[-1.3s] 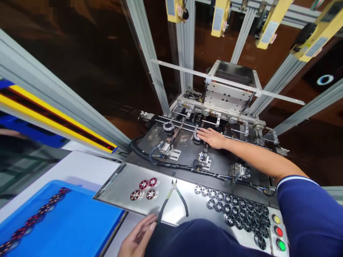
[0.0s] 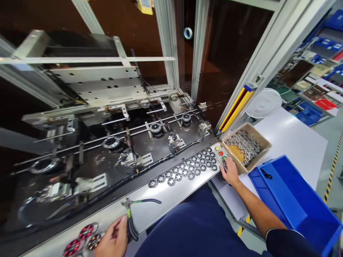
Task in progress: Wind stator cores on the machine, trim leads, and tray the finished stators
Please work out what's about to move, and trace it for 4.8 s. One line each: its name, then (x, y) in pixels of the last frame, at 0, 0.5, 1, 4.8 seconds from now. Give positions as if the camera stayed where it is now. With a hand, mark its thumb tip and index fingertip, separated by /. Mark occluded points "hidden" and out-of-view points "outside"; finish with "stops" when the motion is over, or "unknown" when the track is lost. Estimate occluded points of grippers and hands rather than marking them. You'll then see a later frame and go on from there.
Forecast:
dark metal stator core: (214, 168) (216, 168) (199, 181) hidden
right hand: (222, 166)/(223, 157) (217, 171)/(217, 167) (202, 186)/(199, 185) unknown

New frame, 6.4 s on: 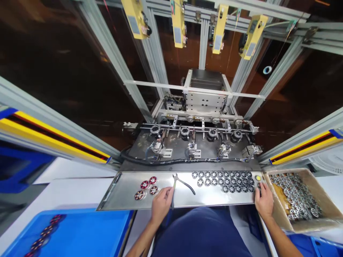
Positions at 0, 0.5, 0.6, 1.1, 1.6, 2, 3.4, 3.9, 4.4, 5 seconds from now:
right hand: (256, 189)/(259, 182) (256, 189)/(259, 182) (257, 189)/(259, 182) (257, 190)/(258, 183) (257, 194)/(258, 184) (259, 193)/(260, 184) (151, 136)/(152, 134) (155, 127)/(158, 127) (154, 124)/(157, 125) (187, 127)/(186, 127)

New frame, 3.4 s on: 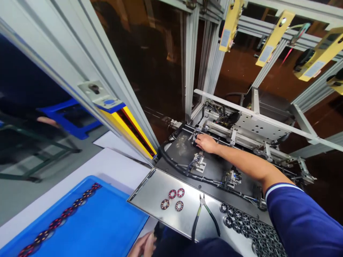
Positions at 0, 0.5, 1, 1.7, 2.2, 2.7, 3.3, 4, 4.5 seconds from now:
right hand: (195, 145)/(196, 143) (198, 135)/(200, 135) (199, 132)/(200, 134) (235, 152)/(232, 150) (227, 157)/(228, 156) (228, 146)/(230, 145) (229, 147)/(231, 150) (258, 171)/(258, 169) (256, 158)/(256, 157)

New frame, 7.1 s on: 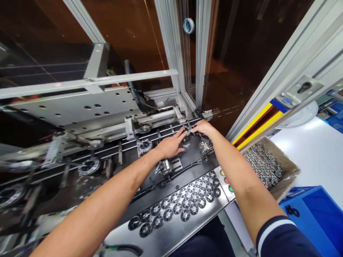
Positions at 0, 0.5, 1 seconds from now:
right hand: (190, 129)/(191, 129) (190, 125)/(193, 126) (185, 118)/(191, 117)

